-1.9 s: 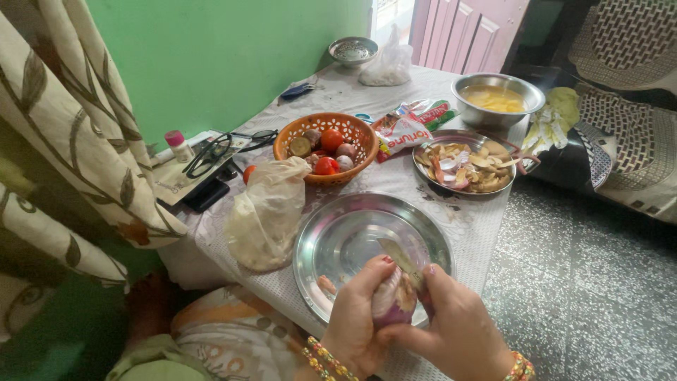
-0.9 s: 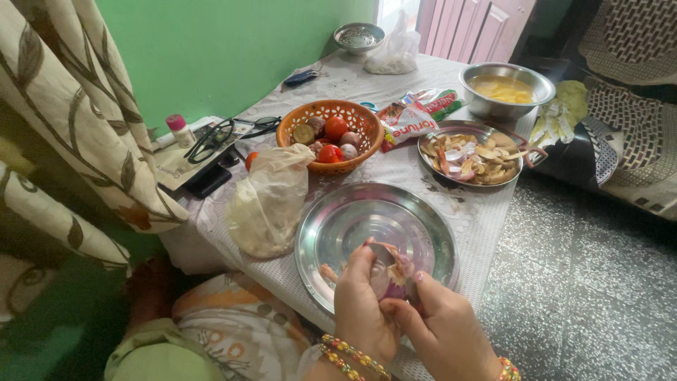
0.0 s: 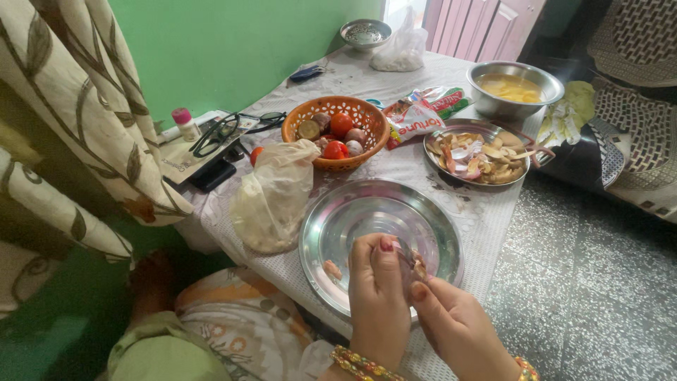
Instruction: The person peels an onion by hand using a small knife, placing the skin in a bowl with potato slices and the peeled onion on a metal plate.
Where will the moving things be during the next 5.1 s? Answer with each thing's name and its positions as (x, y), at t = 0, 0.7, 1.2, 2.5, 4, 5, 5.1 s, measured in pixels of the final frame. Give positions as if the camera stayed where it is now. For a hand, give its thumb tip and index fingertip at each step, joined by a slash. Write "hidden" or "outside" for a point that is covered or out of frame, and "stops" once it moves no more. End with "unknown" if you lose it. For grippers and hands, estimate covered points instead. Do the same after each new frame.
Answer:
red onion: (402, 270) (408, 268) (411, 258) (179, 323) (391, 224) (438, 202) (457, 197)
small knife with red handle: (408, 259) (402, 272) (482, 253) (265, 142) (477, 165) (467, 232) (484, 228)
piece of onion skin: (418, 265) (419, 284) (494, 261) (275, 139) hidden hidden hidden
left hand: (383, 247)/(392, 245) (389, 242)/(406, 251) (387, 222)/(406, 234) (149, 270)/(203, 270) (370, 196)/(392, 197) (349, 244)/(342, 220) (348, 243)/(349, 230)
right hand: (418, 287)/(403, 292) (408, 300)/(420, 298) (483, 286)/(474, 273) (276, 179)/(319, 195) (459, 172)/(459, 177) (457, 209)/(442, 202) (477, 205)/(462, 195)

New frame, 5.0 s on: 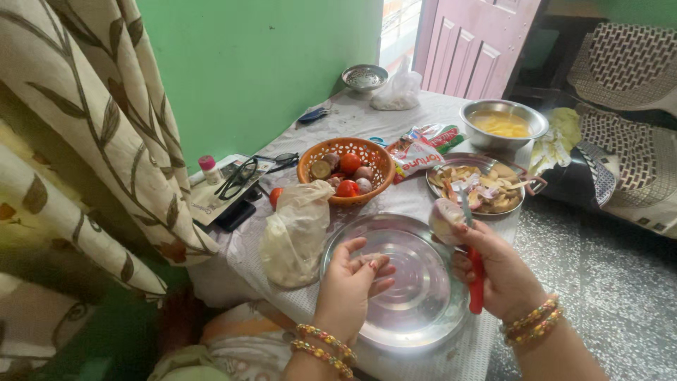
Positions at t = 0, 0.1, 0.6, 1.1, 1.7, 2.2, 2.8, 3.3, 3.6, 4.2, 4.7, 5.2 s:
red onion: (446, 221) (462, 216) (525, 210) (541, 206) (544, 210) (540, 203) (544, 210) stops
small knife with red handle: (473, 246) (487, 241) (541, 237) (553, 232) (558, 232) (559, 225) (562, 233) (561, 235) (564, 235) (568, 236) (561, 234) (563, 236)
small steel plate of peels: (475, 186) (475, 186) (475, 186) (475, 186) (475, 186) (475, 186) (466, 193) (445, 186) (436, 180) (443, 170) stops
left hand: (373, 261)/(365, 241) (372, 260)/(371, 249) (394, 235)/(400, 229) (471, 170)/(472, 165) (491, 150)/(489, 149) (555, 194)/(541, 195) (431, 187)/(418, 188) (412, 188)/(417, 193) (416, 192)/(420, 193) (467, 142)/(454, 145) (500, 148)/(493, 121) (493, 130)/(489, 138)
right hand: (462, 226)/(449, 221) (479, 223)/(466, 215) (534, 214)/(525, 213) (545, 211)/(538, 211) (549, 213)/(541, 216) (541, 212)/(541, 213) (553, 216)/(550, 216) stops

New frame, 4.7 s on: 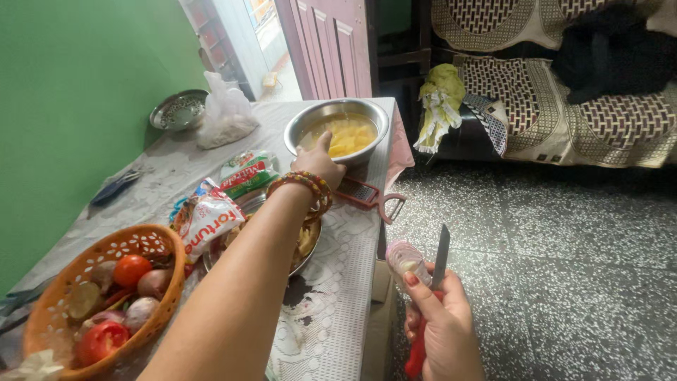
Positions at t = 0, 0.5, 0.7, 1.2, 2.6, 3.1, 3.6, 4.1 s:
red onion: (407, 265) (407, 267) (407, 268) (401, 266) (419, 283) (375, 331) outside outside
small knife with red handle: (433, 294) (431, 274) (435, 268) (444, 266) hidden hidden hidden hidden
steel bowl of potato slices: (336, 132) (339, 133) (340, 131) (342, 131) outside outside stops
left hand: (341, 169)/(324, 132) (329, 143)/(335, 151) (330, 149)/(339, 149) (328, 156)/(336, 155) (281, 362)/(302, 343) outside outside outside
right hand: (411, 276)/(417, 269) (413, 276)/(419, 269) (412, 278)/(418, 272) (405, 275)/(411, 269) (422, 293)/(438, 280) (382, 341)/(409, 309) outside outside

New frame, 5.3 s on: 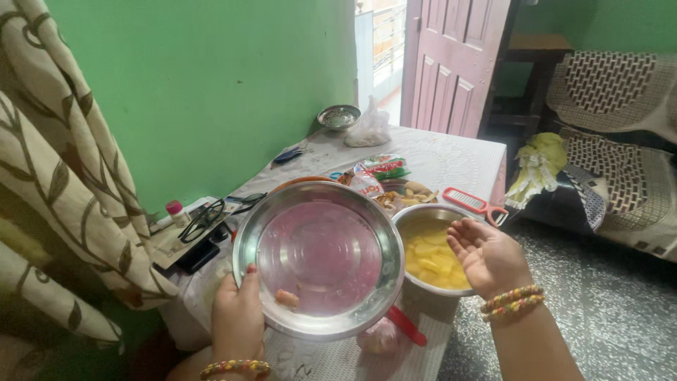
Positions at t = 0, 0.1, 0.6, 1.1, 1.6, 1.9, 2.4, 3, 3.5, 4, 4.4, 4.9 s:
large empty steel plate: (318, 259) (327, 254) (341, 240) (415, 229) (383, 203) (387, 207) (378, 215) (399, 209) (389, 198) (363, 198) (412, 210) (409, 206)
left hand: (251, 267)/(264, 271) (261, 258)/(273, 267) (282, 234)/(290, 244) (354, 208)/(357, 219) (336, 178)/(338, 195) (345, 176)/(344, 195) (344, 175)/(338, 189) (368, 174)/(361, 183) (356, 179)/(351, 189) (320, 181)/(320, 195) (350, 193)/(354, 199) (354, 185)/(359, 194)
right hand: (474, 222)/(465, 222) (471, 223)/(457, 225) (461, 224)/(451, 219) (375, 192)/(364, 189) (405, 284)/(390, 245) (432, 257)/(426, 227) (443, 250)/(451, 254) (418, 152)/(413, 151) (419, 234)/(415, 240) (432, 201)/(424, 214) (398, 150)/(379, 155) (394, 227)/(383, 235)

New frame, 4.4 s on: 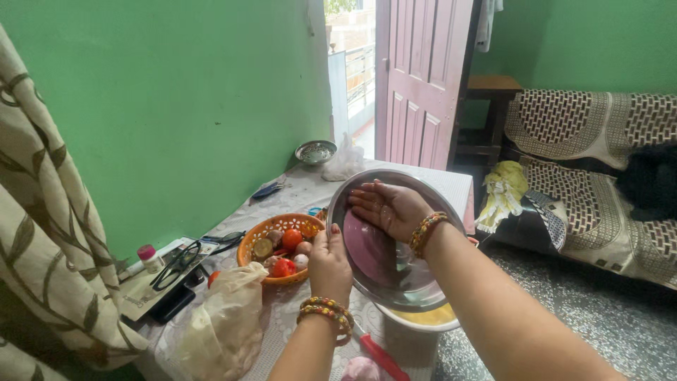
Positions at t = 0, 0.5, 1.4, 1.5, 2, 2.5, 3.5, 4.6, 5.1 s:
red onion: (361, 371) (361, 371) (361, 371) (361, 371) (361, 371) (361, 371) (361, 371) (356, 372) (410, 298)
small knife with red handle: (368, 342) (368, 342) (368, 342) (368, 342) (368, 342) (368, 342) (368, 364) (340, 357) (407, 293)
large empty steel plate: (395, 239) (391, 235) (377, 240) (383, 239) (377, 220) (363, 223) (272, 346) (231, 353) (281, 361)
left hand: (333, 225)/(337, 231) (336, 218)/(342, 226) (334, 211)/(333, 224) (342, 210)/(340, 222) (337, 217)/(338, 220) (311, 225)/(317, 236) (178, 376)/(198, 372) outside outside
right hand: (377, 181)/(359, 186) (378, 257)/(367, 266) (387, 180)/(381, 189) (385, 162)/(380, 171) (415, 216)/(408, 225) (399, 266)/(402, 281) (380, 367)/(387, 354) (355, 380)/(366, 345) (402, 311)/(421, 286)

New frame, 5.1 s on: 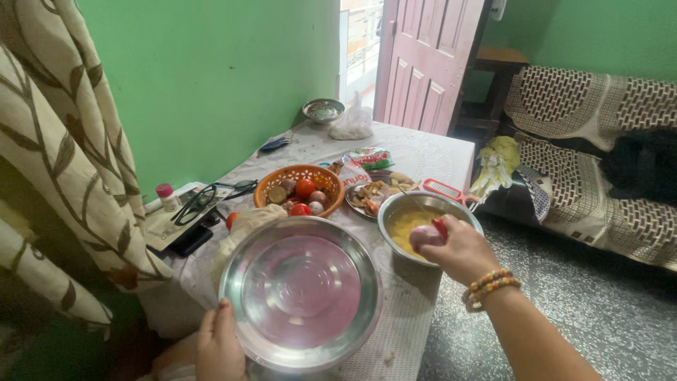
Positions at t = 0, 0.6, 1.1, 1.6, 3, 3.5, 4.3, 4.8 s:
red onion: (426, 239) (427, 238) (429, 235) (458, 213) (355, 292) (332, 288) (343, 285) (348, 289)
small knife with red handle: (437, 223) (421, 229) (428, 226) (464, 204) (393, 249) (349, 264) (370, 283) (371, 283)
large empty steel plate: (300, 292) (328, 308) (327, 307) (333, 301) stops
left hand: (224, 306)/(237, 311) (263, 305)/(263, 305) (252, 311)/(243, 308) (245, 302)/(244, 298) (338, 286)/(351, 283) (318, 286)/(330, 268) (336, 285)/(340, 268) (332, 288)/(339, 267)
right hand: (418, 251)/(435, 231) (426, 244)/(431, 234) (424, 235)/(438, 227) (454, 229)/(465, 205) (399, 256)/(384, 267) (360, 276)/(354, 272) (354, 316)/(371, 288) (356, 319)/(366, 292)

